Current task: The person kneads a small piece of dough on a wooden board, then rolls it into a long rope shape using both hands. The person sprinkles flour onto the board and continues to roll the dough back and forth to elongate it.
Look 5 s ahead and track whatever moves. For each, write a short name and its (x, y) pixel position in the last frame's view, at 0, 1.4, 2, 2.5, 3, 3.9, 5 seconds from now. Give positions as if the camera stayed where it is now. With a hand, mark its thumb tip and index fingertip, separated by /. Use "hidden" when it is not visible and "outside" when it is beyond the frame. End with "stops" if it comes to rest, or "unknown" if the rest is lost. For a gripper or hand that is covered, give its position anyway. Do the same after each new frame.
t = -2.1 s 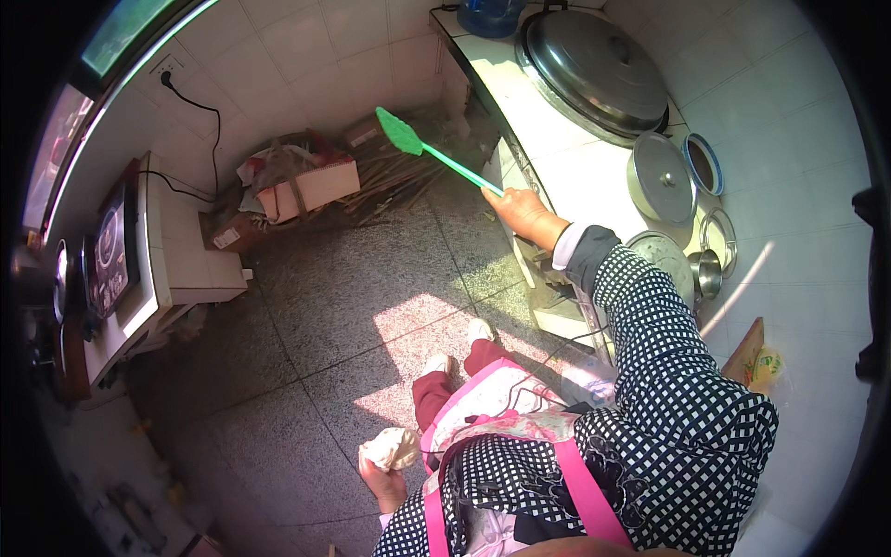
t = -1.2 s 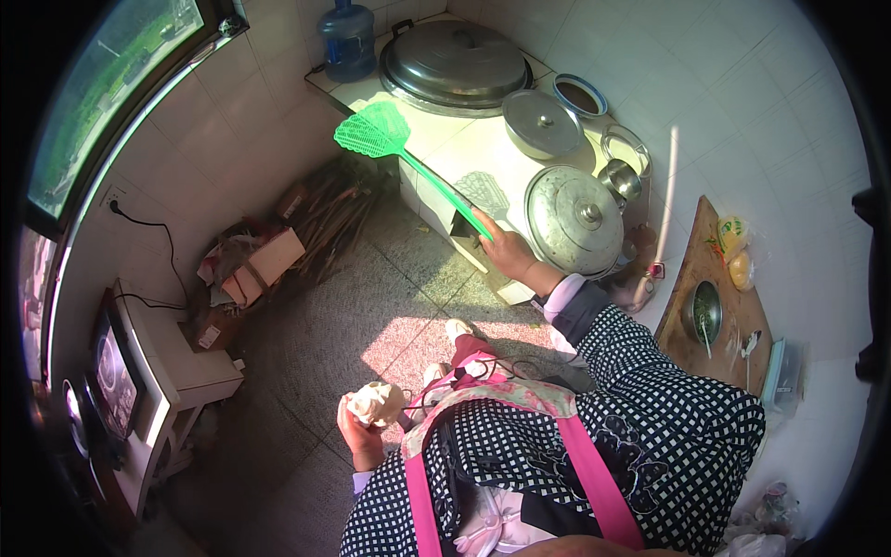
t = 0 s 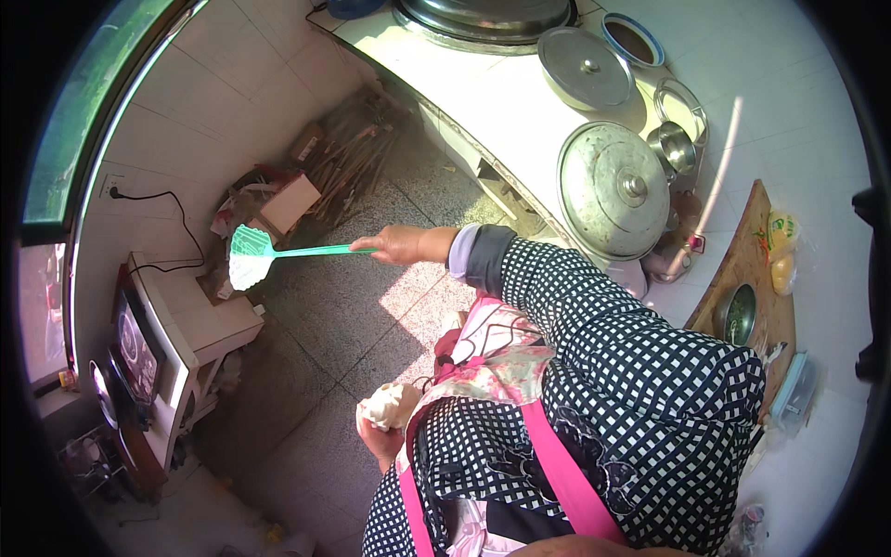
green fly swatter: (292, 253) (638, 287) (722, 506) (614, 286) (807, 244) hidden hidden
lump of pale dough: (391, 405) (498, 355) (532, 394) (496, 407) (442, 386) (340, 370) (362, 401)
left hand: (363, 407)/(373, 402) (488, 344)/(489, 329) (531, 386)/(525, 374) (490, 401)/(484, 384) (430, 383)/(423, 359) (314, 373)/(317, 361) (342, 418)/(339, 412)
right hand: (375, 261)/(355, 250) (616, 392)/(637, 376) (715, 462)/(718, 459) (630, 371)/(636, 367) (692, 371)/(690, 364) unknown

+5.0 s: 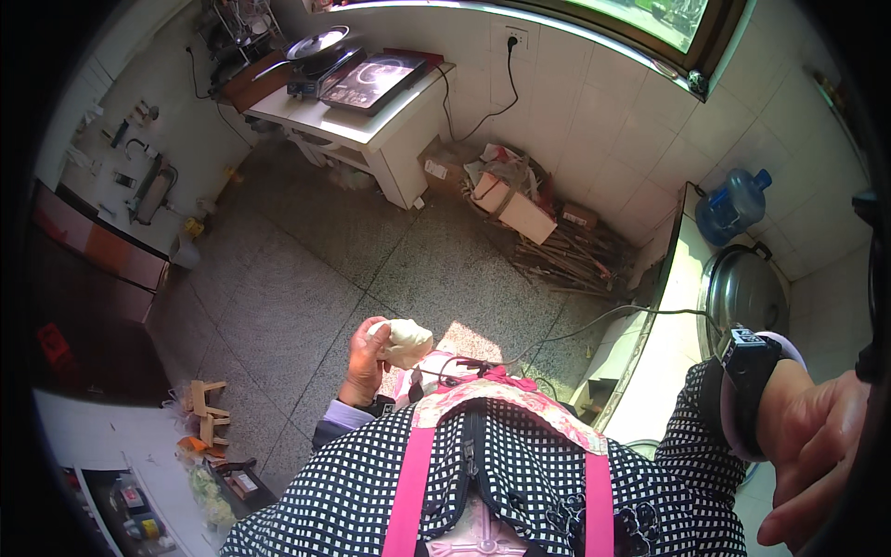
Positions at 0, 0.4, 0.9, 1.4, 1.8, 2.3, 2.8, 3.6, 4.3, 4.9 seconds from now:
green fly swatter: hidden hidden hidden hidden outside outside (390, 35) (337, 131) (289, 104) (293, 66)
lump of pale dough: (404, 343) (381, 284) (335, 232) (336, 226) (337, 179) (341, 158) (313, 166) (296, 185) (291, 200) (299, 180)
left hand: (386, 325)/(386, 320) (362, 268)/(368, 269) (322, 222)/(330, 225) (320, 218)/(325, 222) (320, 172)/(326, 181) (328, 150)/(330, 157) (300, 159)/(304, 165) (282, 182)/(287, 189) (273, 199)/(276, 204) (283, 175)/(286, 180)

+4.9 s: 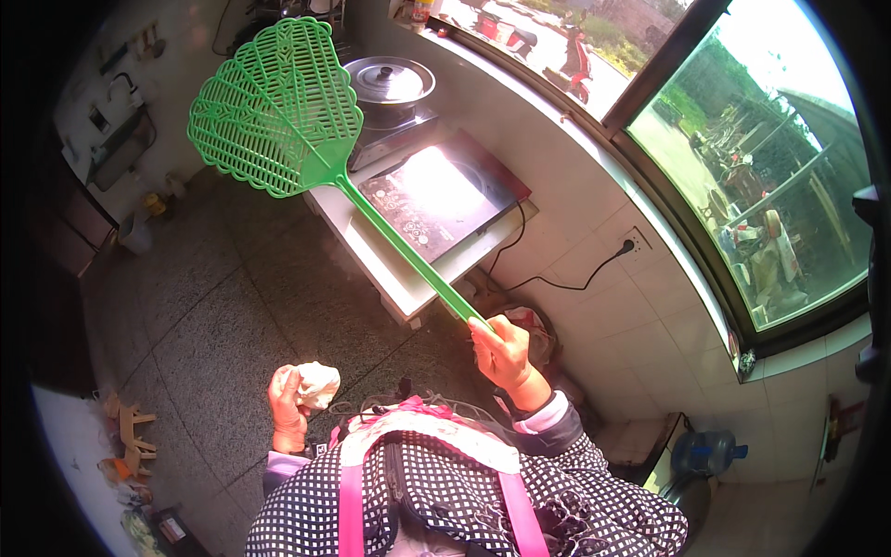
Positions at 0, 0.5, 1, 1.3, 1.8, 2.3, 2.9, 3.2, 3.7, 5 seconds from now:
green fly swatter: (355, 196) (261, 217) (239, 241) (259, 142) outside (525, 60) (518, 69) (510, 78) (581, 111) (458, 128)
lump of pale dough: (316, 384) (296, 379) (295, 374) (325, 356) (348, 352) (353, 342) (356, 338) (357, 338) (356, 308) (355, 352)
left hand: (292, 370)/(294, 369) (270, 365)/(273, 364) (271, 359)/(272, 359) (299, 344)/(301, 346) (320, 344)/(321, 346) (327, 335)/(328, 337) (329, 329)/(329, 333) (330, 330)/(331, 334) (333, 294)/(332, 297) (325, 344)/(327, 346)
right hand: (473, 333)/(467, 318) (436, 326)/(423, 317) (431, 295)/(421, 289) (481, 213)/(467, 200) (616, 63)/(630, 49) (555, 111)/(551, 99) (548, 101)/(545, 92) (544, 102)/(541, 97) (641, 134)/(633, 127) (526, 192)/(518, 185)

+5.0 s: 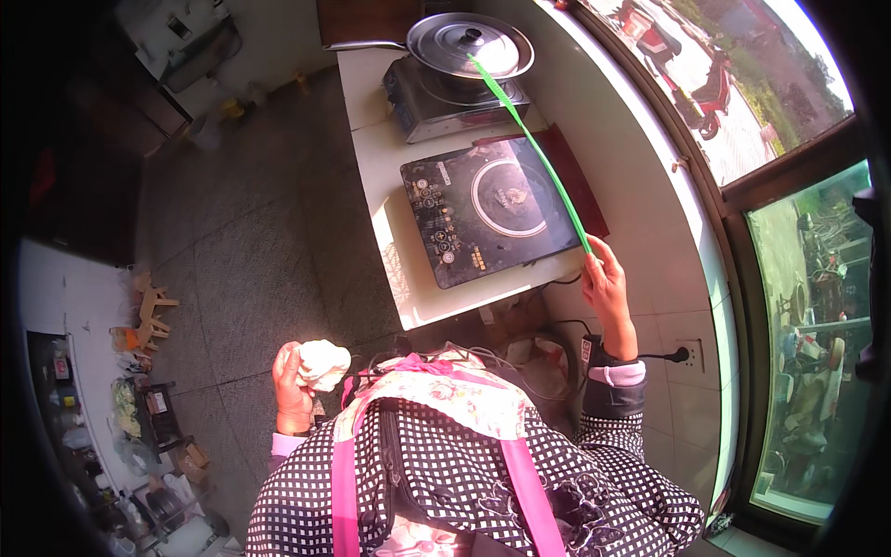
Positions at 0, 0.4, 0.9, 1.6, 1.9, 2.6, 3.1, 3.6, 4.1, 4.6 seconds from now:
green fly swatter: (529, 136) (583, 145) (527, 121) (544, 129) (432, 171) (347, 227) (426, 212) (441, 195) (445, 213) (449, 220)
lump of pale dough: (322, 363) (319, 376) (319, 400) (311, 382) (310, 386) (310, 380) (310, 374) (309, 372) (304, 362) (310, 349)
left hand: (291, 349)/(297, 347) (286, 365)/(295, 362) (285, 395)/(293, 389) (277, 375)/(285, 370) (278, 377)/(284, 374) (279, 370)/(286, 368) (280, 362)/(285, 362) (278, 360)/(287, 361) (276, 352)/(282, 350) (280, 336)/(289, 335)
right hand: (586, 255)/(582, 240) (620, 192)/(617, 181) (542, 128)/(545, 130) (572, 147)/(568, 145) (514, 180)/(505, 177) (449, 291)/(440, 274) (471, 283)/(476, 264) (478, 274)/(486, 264) (481, 304)/(493, 302) (489, 314)/(495, 309)

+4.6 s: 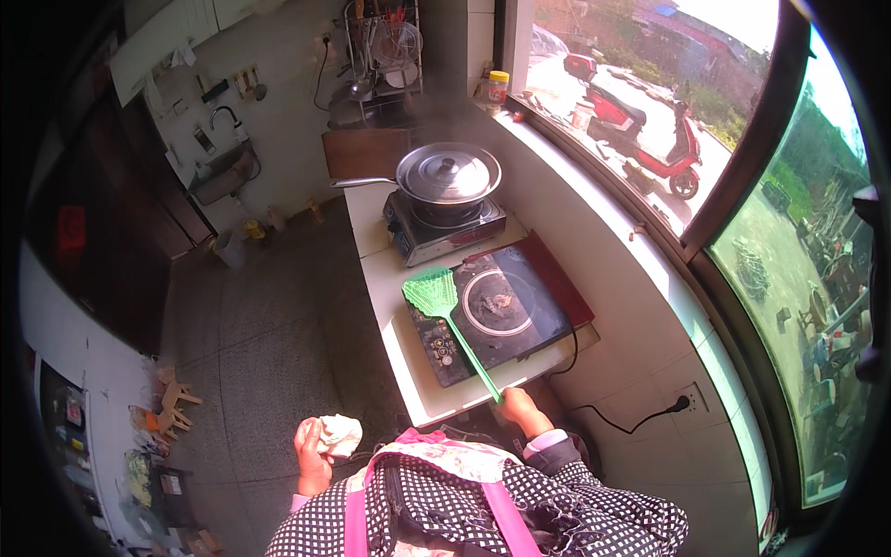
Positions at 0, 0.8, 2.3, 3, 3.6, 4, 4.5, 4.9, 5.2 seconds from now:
green fly swatter: (454, 329) (432, 317) (275, 278) (351, 226) (392, 256) (378, 259) stops
lump of pale dough: (338, 434) (333, 436) (223, 369) (201, 319) (180, 301) (181, 292) (177, 265) (174, 246) (171, 237)
left hand: (312, 421)/(319, 423) (310, 423)/(315, 424) (210, 376)/(212, 362) (185, 322)/(196, 314) (177, 305)/(176, 299) (173, 298)/(177, 292) (169, 269)/(171, 267) (166, 250)/(169, 249) (163, 240)/(166, 240)
right hand: (498, 406)/(503, 401) (489, 385)/(496, 383) (330, 320)/(336, 320) (376, 278)/(381, 279) (380, 312)/(388, 304) (324, 242)/(330, 232) (262, 188)/(264, 179) (237, 164)/(241, 155) (232, 158)/(236, 149)

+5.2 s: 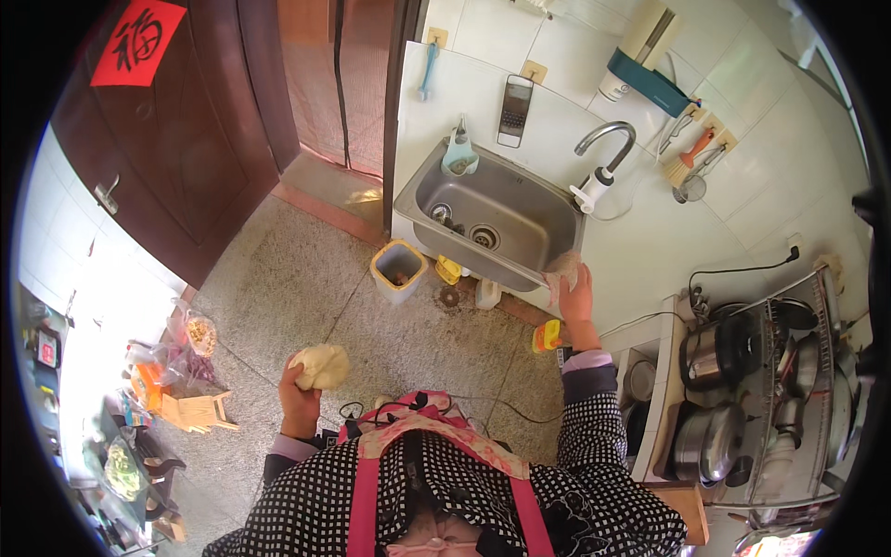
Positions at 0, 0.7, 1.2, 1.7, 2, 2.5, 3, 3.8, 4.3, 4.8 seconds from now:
lump of pale dough: (320, 366) (323, 369) (324, 387) (328, 386) (331, 383) (334, 384) (344, 463) (267, 545) outside outside
left hand: (297, 367)/(302, 349) (301, 379)/(296, 363) (305, 400)/(296, 387) (310, 398)/(306, 385) (315, 395)/(307, 382) (321, 398)/(313, 384) (333, 475)/(323, 464) outside/(251, 549) outside outside
right hand: (563, 277)/(579, 262) (545, 217)/(556, 204) (539, 202)/(533, 206) (548, 211)/(552, 203) (557, 198)/(560, 193) (515, 192)/(503, 189) (477, 196)/(474, 193) (262, 539)/(240, 529) outside outside

